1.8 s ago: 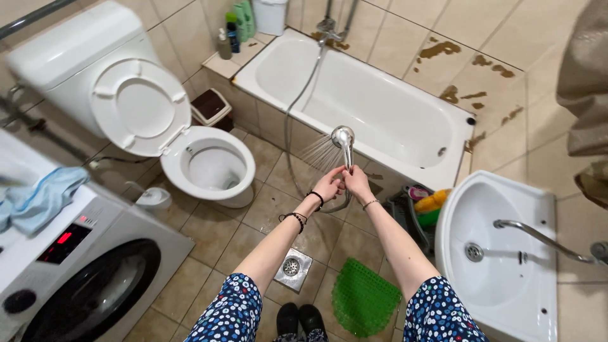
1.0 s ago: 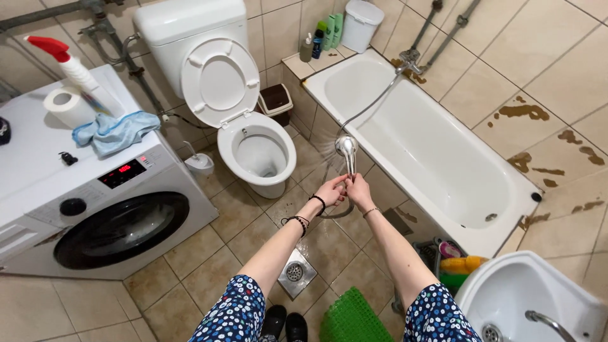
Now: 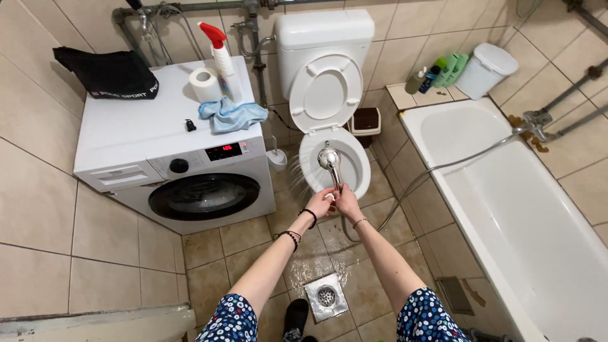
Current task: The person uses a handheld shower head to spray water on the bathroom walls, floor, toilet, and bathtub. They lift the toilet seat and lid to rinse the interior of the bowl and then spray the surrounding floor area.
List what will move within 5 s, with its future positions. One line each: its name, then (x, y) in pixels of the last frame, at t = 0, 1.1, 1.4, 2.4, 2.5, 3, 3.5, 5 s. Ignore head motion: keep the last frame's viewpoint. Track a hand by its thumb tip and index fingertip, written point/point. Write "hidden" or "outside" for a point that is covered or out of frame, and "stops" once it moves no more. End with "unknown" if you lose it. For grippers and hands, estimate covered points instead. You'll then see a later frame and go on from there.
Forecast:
chrome handheld shower head: (331, 164) (300, 129) (294, 125) (243, 174) (237, 175) (192, 187) (166, 188) (168, 285)
left hand: (332, 196)/(336, 188) (304, 154)/(308, 147) (303, 144)/(305, 140) (270, 188)/(267, 180) (265, 191)/(261, 183) (231, 204)/(223, 194) (206, 202)/(197, 194) (207, 282)/(200, 273)
right hand: (334, 192)/(335, 190) (308, 152)/(310, 153) (303, 145)/(308, 147) (271, 181)/(271, 181) (265, 184)/(265, 182) (224, 196)/(229, 191) (198, 195)/(202, 189) (209, 274)/(213, 271)

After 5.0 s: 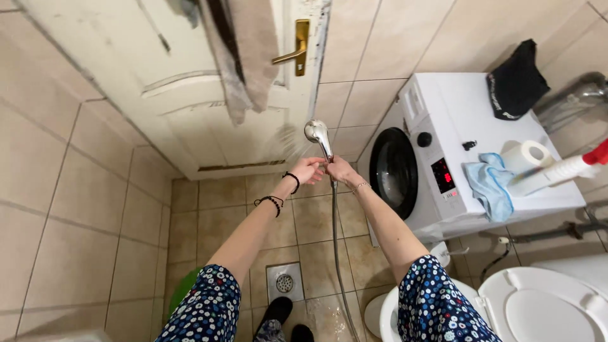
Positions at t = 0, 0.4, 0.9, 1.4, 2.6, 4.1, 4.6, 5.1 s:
chrome handheld shower head: (319, 137) (275, 140) (236, 145) (197, 141) (167, 168) (221, 132) (238, 142) (247, 150)
left hand: (316, 163)/(323, 160) (277, 169)/(283, 164) (239, 180)/(246, 171) (203, 180)/(208, 169) (188, 190)/(193, 182) (229, 162)/(235, 154) (244, 171)/(250, 165) (251, 179)/(257, 173)
right hand: (322, 165)/(323, 170) (281, 169)/(283, 170) (246, 175)/(246, 174) (208, 172)/(210, 171) (187, 190)/(195, 181) (234, 159)/(242, 154) (249, 169)/(256, 164) (259, 177)/(265, 172)

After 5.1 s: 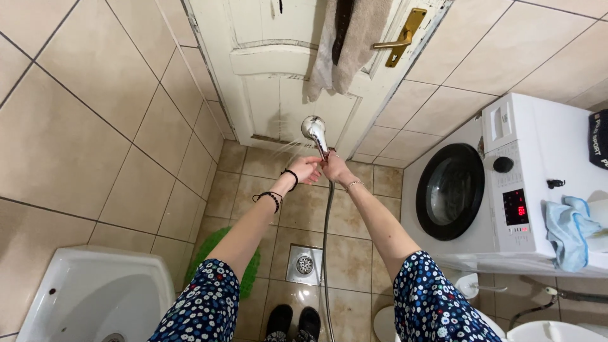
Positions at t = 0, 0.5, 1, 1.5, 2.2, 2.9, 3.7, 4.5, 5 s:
chrome handheld shower head: (316, 134) (316, 136) (306, 138) (319, 143) (327, 143) (401, 132) (455, 143) (518, 247) (575, 312)
left hand: (315, 163)/(321, 159) (316, 165)/(322, 161) (308, 169)/(314, 163) (320, 172)/(326, 167) (328, 171)/(333, 166) (391, 158)/(397, 155) (443, 158)/(442, 161) (494, 249)/(493, 252) (523, 303)/(525, 316)
right hand: (321, 163)/(327, 160) (320, 164)/(326, 162) (313, 167)/(319, 165) (324, 171)/(331, 169) (331, 169)/(337, 174) (395, 158)/(398, 166) (439, 162)/(437, 174) (491, 247)/(489, 262) (531, 302)/(522, 312)

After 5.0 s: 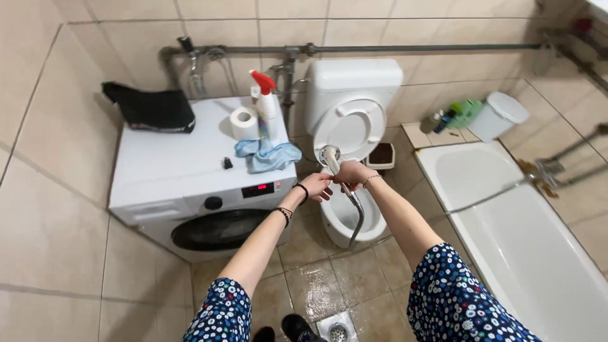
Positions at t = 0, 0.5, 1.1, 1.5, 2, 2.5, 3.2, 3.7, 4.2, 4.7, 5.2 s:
chrome handheld shower head: (332, 160) (374, 164) (429, 161) (446, 149) (478, 172) (526, 238) (573, 283) (595, 306) (579, 293) (578, 299) (592, 307)
left hand: (330, 182)/(334, 178) (365, 194)/(371, 187) (413, 190)/(421, 185) (425, 173)/(434, 171) (449, 188)/(459, 190) (487, 240)/(497, 247) (530, 285)/(542, 294) (557, 303)/(568, 311) (556, 296)/(561, 304) (567, 300)/(572, 308) (567, 295)/(573, 304)
right hand: (336, 184)/(343, 187) (372, 187)/(378, 196) (423, 186)/(431, 188) (438, 174)/(441, 173) (460, 187)/(463, 192) (500, 245)/(502, 250) (546, 291)/(551, 297) (565, 313)/(570, 319) (562, 310)/(566, 312) (567, 319)/(574, 321) (565, 311)/(567, 318)

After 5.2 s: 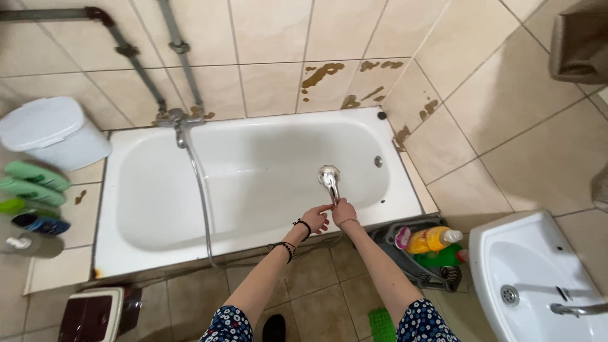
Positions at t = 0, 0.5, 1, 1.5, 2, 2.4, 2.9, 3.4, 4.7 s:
chrome handheld shower head: (331, 181) (280, 192) (196, 242) (152, 263) (154, 177) (150, 113) (157, 92) (161, 113) (160, 113)
left hand: (324, 213)/(330, 206) (282, 226)/(286, 217) (219, 276)/(220, 262) (177, 304)/(180, 287) (173, 218)/(178, 201) (171, 159)/(175, 141) (177, 115)/(180, 106) (185, 128)/(188, 119) (184, 127)/(170, 113)
right hand: (334, 209)/(338, 206) (284, 220)/(289, 218) (216, 274)/(220, 266) (178, 289)/(185, 276) (185, 201)/(193, 189) (188, 137)/(193, 126) (190, 108)/(192, 99) (187, 119)/(187, 114) (190, 117)/(179, 112)

